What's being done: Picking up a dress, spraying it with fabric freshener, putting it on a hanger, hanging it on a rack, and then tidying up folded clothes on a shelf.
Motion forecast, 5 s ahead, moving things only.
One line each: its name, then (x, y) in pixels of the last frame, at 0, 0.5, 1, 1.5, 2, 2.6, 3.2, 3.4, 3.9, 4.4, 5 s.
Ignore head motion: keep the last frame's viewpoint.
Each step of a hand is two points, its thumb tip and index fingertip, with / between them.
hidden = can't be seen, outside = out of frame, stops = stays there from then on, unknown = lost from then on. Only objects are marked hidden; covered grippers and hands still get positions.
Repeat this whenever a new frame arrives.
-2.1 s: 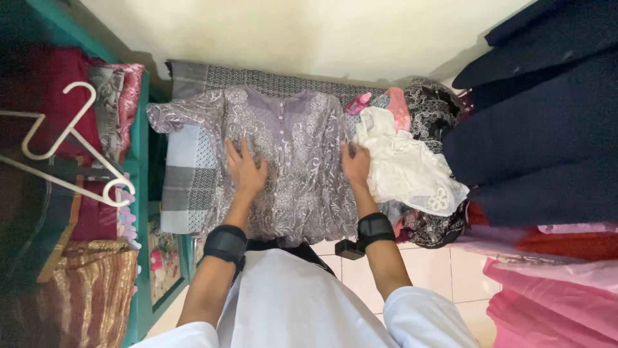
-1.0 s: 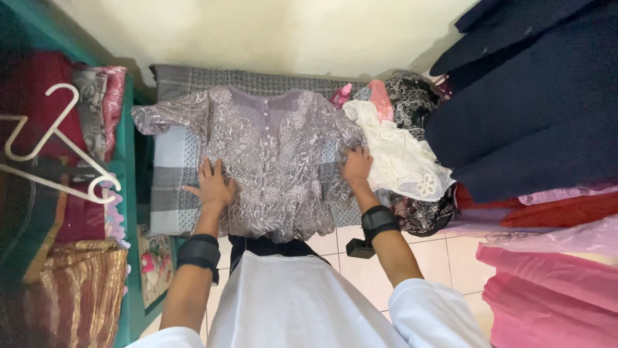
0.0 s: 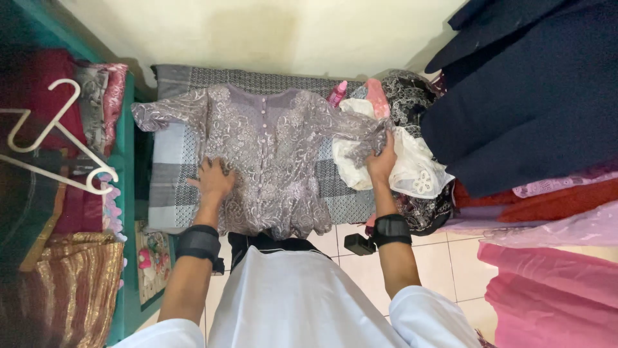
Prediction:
grey-lilac lace dress: (267, 158) (261, 159) (259, 158) (271, 153) (268, 149) (281, 155) (268, 149) (268, 149) (268, 149) (268, 149) (267, 158)
pink spray bottle: (337, 94) (337, 94) (337, 94) (337, 94) (337, 94) (337, 94) (337, 56) (330, 64) (316, 141) (304, 198) (302, 227)
left hand: (235, 171)/(217, 156) (237, 171)/(221, 155) (214, 148)/(193, 128) (194, 121)/(164, 112) (204, 124)/(168, 105) (224, 107)/(202, 90) (227, 118)/(203, 95) (225, 123)/(201, 100) (209, 167)/(190, 144) (208, 210)/(199, 193) (177, 236)/(176, 256)
right hand: (372, 150)/(388, 128) (404, 182)/(404, 172) (282, 153)/(284, 129) (290, 154)/(301, 132) (293, 106)/(299, 101) (320, 99)/(335, 83) (332, 55)/(339, 50) (324, 64)/(332, 55) (311, 133)/(334, 110) (295, 202)/(308, 175) (295, 231)/(308, 206)

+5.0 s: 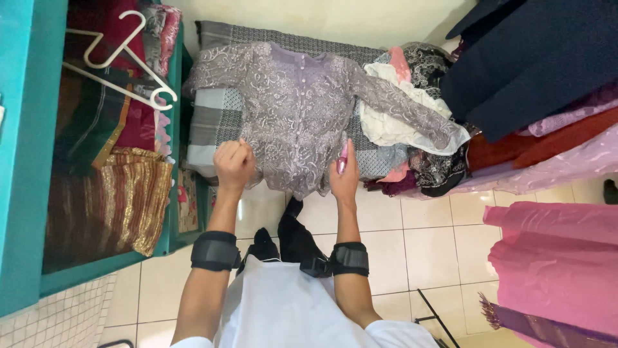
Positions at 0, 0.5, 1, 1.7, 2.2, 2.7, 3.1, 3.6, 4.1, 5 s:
pink spray bottle: (342, 160) (340, 168) (345, 172) (299, 175) (265, 171) (279, 150) (283, 130) (278, 85) (276, 55) (309, 53)
left hand: (244, 140)/(242, 157) (246, 167)/(246, 162) (243, 148)/(240, 140) (230, 153)/(227, 146) (218, 164)/(213, 155) (228, 148)/(224, 141) (234, 134)/(230, 126) (238, 83)/(233, 75) (240, 48)/(235, 40) (253, 48)/(248, 40)
right hand: (335, 162)/(351, 139) (331, 171)/(345, 146) (337, 172)/(354, 154) (293, 175)/(294, 149) (264, 177)/(257, 150) (275, 152)/(275, 126) (278, 133)/(281, 106) (273, 91)/(270, 61) (274, 60)/(265, 31) (306, 57)/(307, 25)

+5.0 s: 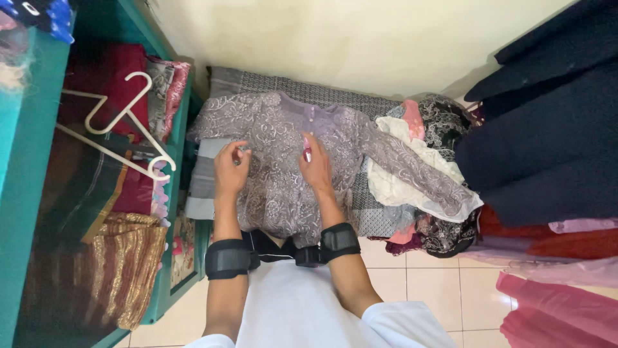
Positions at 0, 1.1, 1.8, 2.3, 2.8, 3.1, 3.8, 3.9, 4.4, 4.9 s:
pink spray bottle: (307, 151) (366, 168) (384, 163) (395, 184) (417, 204) (428, 220) (407, 191) (416, 193) (433, 210) (446, 232)
left hand: (249, 152)/(245, 144) (283, 155)/(279, 146) (289, 151)/(287, 143) (299, 162)/(297, 153) (319, 171)/(317, 162) (349, 182)/(351, 166) (377, 177)/(378, 153) (380, 177)/(382, 153) (401, 186)/(408, 164) (398, 187)/(406, 165)
right hand: (304, 154)/(306, 129) (360, 173)/(372, 150) (377, 167)/(404, 147) (385, 187)/(418, 169) (408, 206)/(430, 191) (417, 218)/(450, 208) (400, 191)/(422, 174) (406, 194)/(436, 179) (425, 208)/(449, 200) (438, 229)/(463, 224)

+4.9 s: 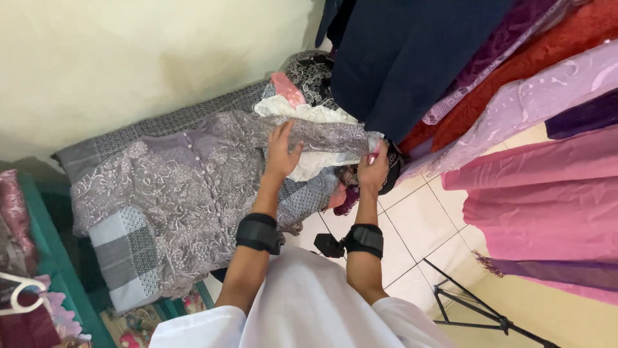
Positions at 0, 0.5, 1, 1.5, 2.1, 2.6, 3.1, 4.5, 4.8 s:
pink spray bottle: (373, 154) (304, 140) (237, 135) (198, 130) (104, 179) (79, 238) (99, 241) (187, 321) (206, 342)
left hand: (300, 144)/(292, 120) (255, 154)/(238, 137) (181, 181)/(156, 174) (155, 190)/(130, 186) (137, 214)/(111, 207) (116, 247)/(91, 241) (122, 241)/(101, 232) (171, 313)/(152, 308) (178, 336)/(159, 333)
right hand: (365, 155)/(382, 137) (302, 142)/(308, 120) (245, 137)/(237, 114) (214, 136)/(203, 115) (134, 176)/(107, 146) (116, 225)/(90, 213) (137, 224)/(113, 201) (205, 291)/(188, 265) (220, 314)/(198, 302)

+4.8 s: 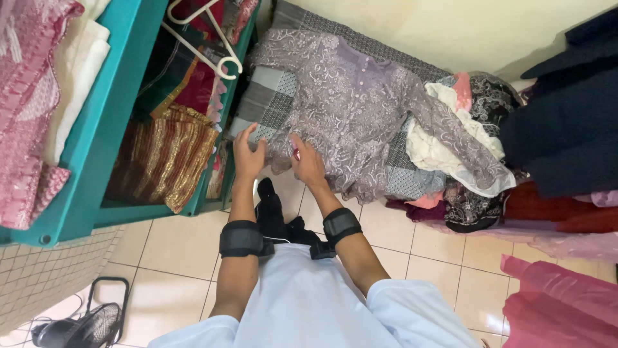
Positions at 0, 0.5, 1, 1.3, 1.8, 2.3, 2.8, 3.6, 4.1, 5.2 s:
pink spray bottle: (296, 153) (369, 158) (433, 147) (427, 143) (432, 137) (432, 137) (431, 141) (429, 146) (423, 165) (397, 191)
left hand: (265, 139)/(257, 124) (275, 148)/(269, 134) (288, 142)/(283, 128) (289, 145)/(286, 131) (292, 146)/(288, 137) (302, 107)/(298, 105) (307, 65)/(302, 64) (317, 115)/(313, 100) (314, 128)/(306, 110) (305, 159)/(299, 143)
right hand: (293, 158)/(291, 134) (358, 156)/(371, 144) (420, 147)/(435, 138) (412, 147)/(429, 134) (392, 178)/(403, 172) (415, 145)/(418, 146) (445, 122)/(445, 125) (415, 151)/(434, 142) (425, 156)/(424, 158) (388, 190)/(404, 175)

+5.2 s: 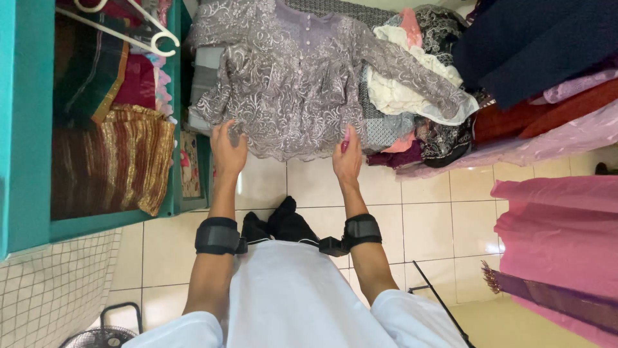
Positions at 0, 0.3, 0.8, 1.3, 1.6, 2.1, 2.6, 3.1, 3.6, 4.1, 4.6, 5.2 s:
grey-lilac lace dress: (297, 82) (297, 82) (297, 82) (297, 82) (297, 82) (297, 82) (297, 82) (297, 82) (297, 82) (297, 82) (301, 62) (295, 64)
pink spray bottle: (345, 142) (323, 144) (308, 147) (276, 148) (264, 136) (228, 115) (292, 91) (362, 82) (376, 112) (359, 116) (328, 108) (288, 70)
left hand: (244, 137)/(233, 122) (240, 140)/(228, 126) (236, 147)/(224, 132) (229, 149)/(217, 136) (224, 153)/(211, 141) (218, 155)/(205, 142) (220, 146)/(207, 133) (238, 114)/(225, 100) (248, 94)/(237, 79) (246, 84)/(234, 67) (244, 109)/(230, 97) (233, 105)/(218, 95)
right hand: (339, 145)/(351, 124) (320, 145)/(329, 125) (306, 149)/(311, 128) (276, 150)/(278, 129) (266, 138)/(267, 113) (233, 118)/(226, 92) (292, 96)/(291, 70) (356, 87)/(367, 64) (370, 117)/(378, 98) (354, 119)/(359, 99) (324, 112)/(322, 89) (283, 80)/(287, 46)

